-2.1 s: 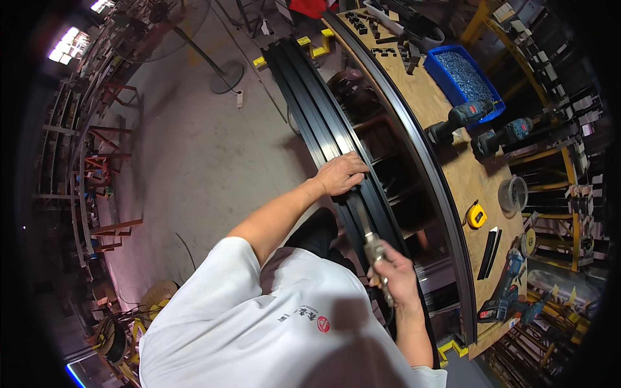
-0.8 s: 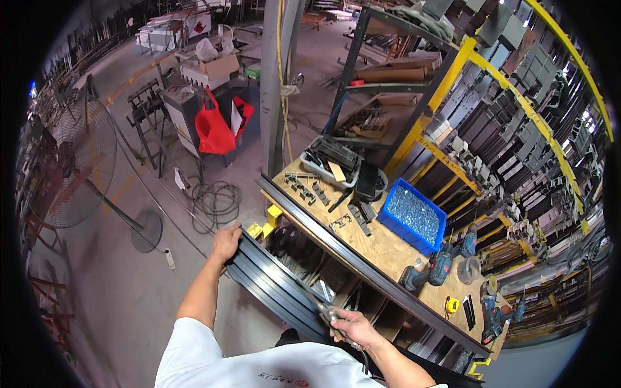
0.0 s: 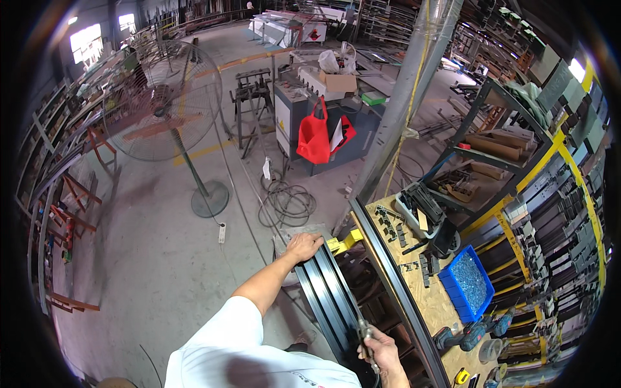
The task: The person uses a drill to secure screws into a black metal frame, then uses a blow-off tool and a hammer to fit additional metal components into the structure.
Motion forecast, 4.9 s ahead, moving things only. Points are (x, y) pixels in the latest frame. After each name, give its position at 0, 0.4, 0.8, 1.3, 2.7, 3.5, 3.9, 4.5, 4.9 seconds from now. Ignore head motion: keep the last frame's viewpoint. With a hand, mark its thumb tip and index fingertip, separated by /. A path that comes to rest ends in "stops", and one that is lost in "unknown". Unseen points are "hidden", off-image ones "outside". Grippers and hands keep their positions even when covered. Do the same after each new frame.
metal air blow gun with coiled hose: (365, 333) (346, 350) (387, 383) outside hidden hidden outside hidden hidden
wide black ribbed metal frame profile: (347, 339) (346, 326) (349, 355) outside outside outside stops
left hand: (321, 239)/(319, 238) (318, 233)/(312, 235) (313, 231)/(312, 226) (338, 285)/(346, 276) outside outside outside outside outside
right hand: (363, 341)/(361, 327) (356, 356)/(352, 341) outside/(386, 379) outside unknown

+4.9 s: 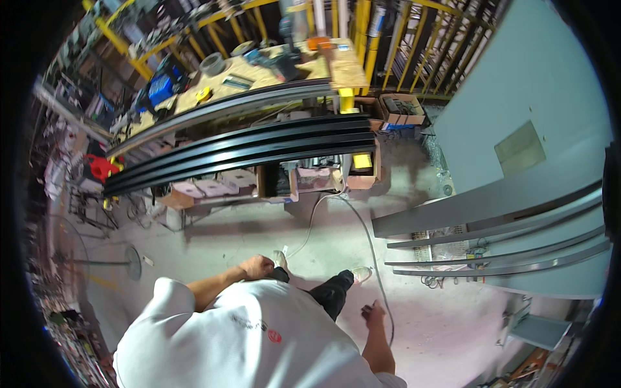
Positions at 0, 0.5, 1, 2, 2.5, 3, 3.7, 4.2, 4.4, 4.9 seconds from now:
wide black ribbed metal frame profile: (238, 148) (238, 148) (217, 180) (206, 146) (219, 146) (228, 133) stops
long grey metal cover strip: (218, 109) (218, 109) (218, 109) (218, 109) (218, 109) (226, 128) (228, 128) (239, 138) (245, 140) (248, 145)
left hand: (271, 270)/(272, 271) (213, 252)/(215, 251) (171, 195)/(164, 180) (170, 149)/(171, 146) (171, 158)/(172, 152) (172, 143)/(176, 137) (164, 127)/(164, 121) (172, 143)/(175, 135) (179, 142)/(181, 134) (181, 145)/(186, 135)
right hand: (378, 300)/(371, 303) (308, 252)/(310, 256) (248, 180)/(239, 144) (247, 125)/(244, 118) (246, 130)/(246, 126) (235, 111)/(237, 106) (222, 101)/(230, 93) (246, 117)/(243, 104) (253, 120)/(257, 106) (254, 127)/(260, 114)

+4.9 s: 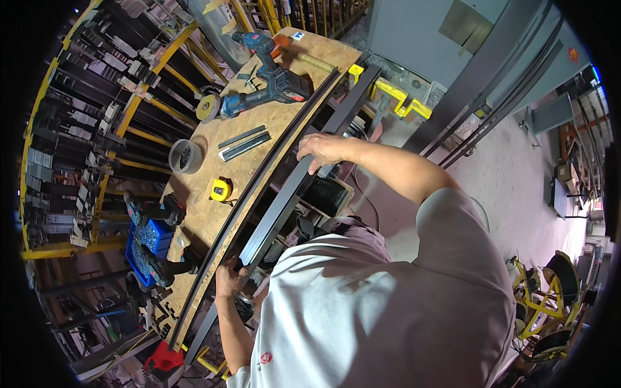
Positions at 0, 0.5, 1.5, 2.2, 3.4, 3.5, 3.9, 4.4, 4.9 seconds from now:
wide black ribbed metal frame profile: (288, 204) (287, 207) (296, 193) (313, 158) (347, 104) (348, 104) (346, 105) (338, 119) (332, 131)
long grey metal cover strip: (279, 202) (278, 210) (292, 207) (292, 211) (284, 214) (285, 216) (291, 218) (302, 220) (301, 217)
orange mallet with wooden handle: (297, 53) (297, 53) (297, 53) (288, 51) (405, 68) (402, 67) (396, 58) (392, 53) (381, 44)
left hand: (249, 269)/(235, 256) (249, 274)/(236, 260) (275, 234)/(258, 216) (347, 138)/(327, 120) (355, 118)/(344, 103) (355, 117)/(345, 103) (356, 119)/(345, 105) (361, 117)/(348, 106) (363, 117)/(348, 104)
right hand: (313, 174)/(298, 160) (312, 178)/(299, 165) (313, 181)/(302, 164) (298, 68)/(298, 60) (401, 84)/(399, 86) (399, 84)/(398, 86) (395, 75)/(393, 78) (395, 73)/(390, 76) (399, 80)/(380, 57)

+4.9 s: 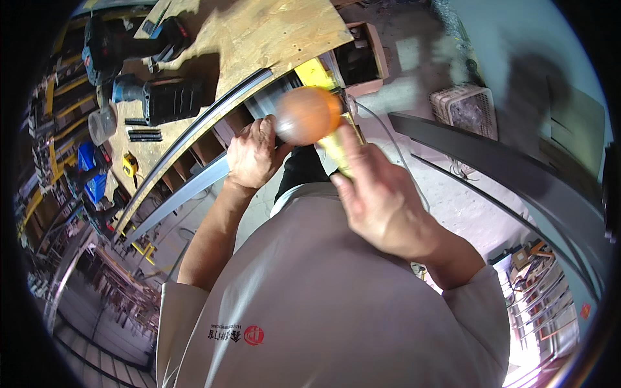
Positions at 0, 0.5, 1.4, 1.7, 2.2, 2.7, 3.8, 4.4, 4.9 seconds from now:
wide black ribbed metal frame profile: (215, 177) (198, 194) (194, 188) (194, 186) (189, 185) (177, 196) (178, 185) (173, 177) (164, 191)
long grey metal cover strip: (213, 173) (196, 189) (190, 187) (191, 185) (187, 183) (174, 194) (170, 179) (161, 173) (152, 189)
orange mallet with wooden handle: (328, 141) (271, 161) (293, 186) (236, 216) (219, 207) (195, 208) (127, 229) (153, 222) (142, 227)
left hand: (289, 144)/(276, 116) (286, 151)/(276, 121) (228, 171)/(210, 164) (236, 168)/(219, 161) (233, 163)/(219, 154) (208, 184)/(193, 176) (205, 158)/(197, 144) (213, 148)/(199, 134) (179, 184)/(170, 171)
right hand: (341, 181)/(344, 118) (304, 197)/(287, 148) (332, 187)/(333, 143) (285, 207)/(265, 177) (264, 204)/(241, 173) (226, 208)/(215, 175) (142, 240)/(127, 221) (159, 222)/(145, 213) (146, 234)/(135, 220)

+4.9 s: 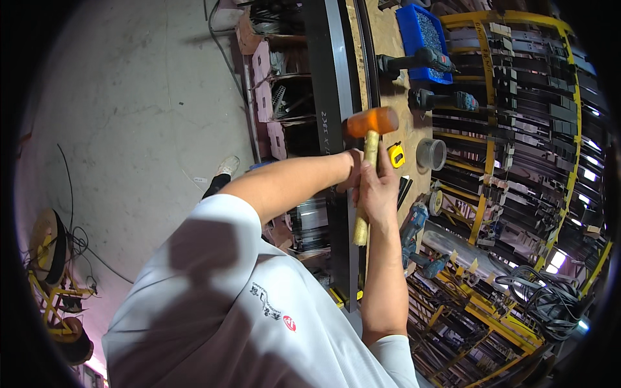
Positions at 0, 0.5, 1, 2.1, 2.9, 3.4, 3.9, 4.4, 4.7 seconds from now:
wide black ribbed metal frame profile: (329, 116) (326, 137) (328, 145) (317, 118) (317, 138) (321, 172) (314, 163) (305, 33) (302, 26)
long grey metal cover strip: (345, 107) (343, 135) (346, 142) (328, 116) (332, 144) (335, 175) (322, 165) (315, 33) (310, 26)
orange mallet with wooden handle: (371, 148) (367, 104) (398, 31) outside outside outside outside (328, 15) (322, 13)
left hand: (340, 187)/(355, 186) (360, 186)/(369, 184) (353, 193)/(353, 194) (332, 125)/(336, 126) (323, 60)/(328, 64) (347, 53)/(354, 55) (323, 33)/(328, 35) outside outside
right hand: (367, 161)/(380, 140) (371, 120)/(383, 99) (377, 43)/(390, 32) outside outside outside outside (313, 28)/(330, 26) (310, 28)/(326, 23)

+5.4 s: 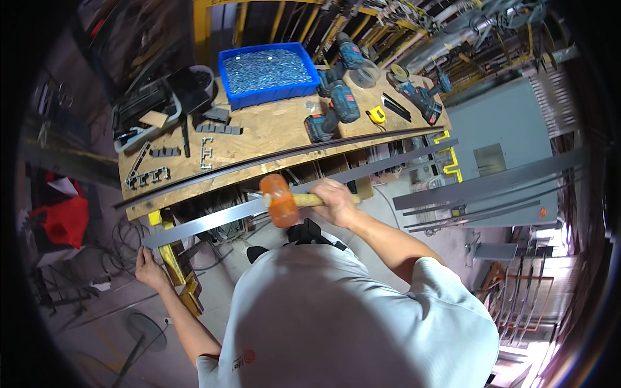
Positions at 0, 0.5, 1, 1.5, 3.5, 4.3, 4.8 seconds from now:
wide black ribbed metal frame profile: (296, 196) (378, 161) (378, 161) (342, 181) (372, 169) (370, 164) (373, 169)
long grey metal cover strip: (296, 192) (380, 157) (380, 157) (343, 178) hidden hidden hidden
orange mallet with wooden handle: (299, 200) (382, 108) (367, 97) stops
left hand: (145, 248)/(141, 246) (155, 252)/(154, 257) (283, 204)/(284, 209) (286, 184)/(287, 192) (280, 201)/(278, 193) (257, 200)/(260, 193) (264, 202)/(268, 198)
right hand: (317, 203)/(314, 192) (387, 119)/(391, 114) (383, 128)/(381, 121) (368, 159)/(374, 170) (391, 170)/(394, 157) (374, 170)/(375, 157) (381, 172)/(380, 161)

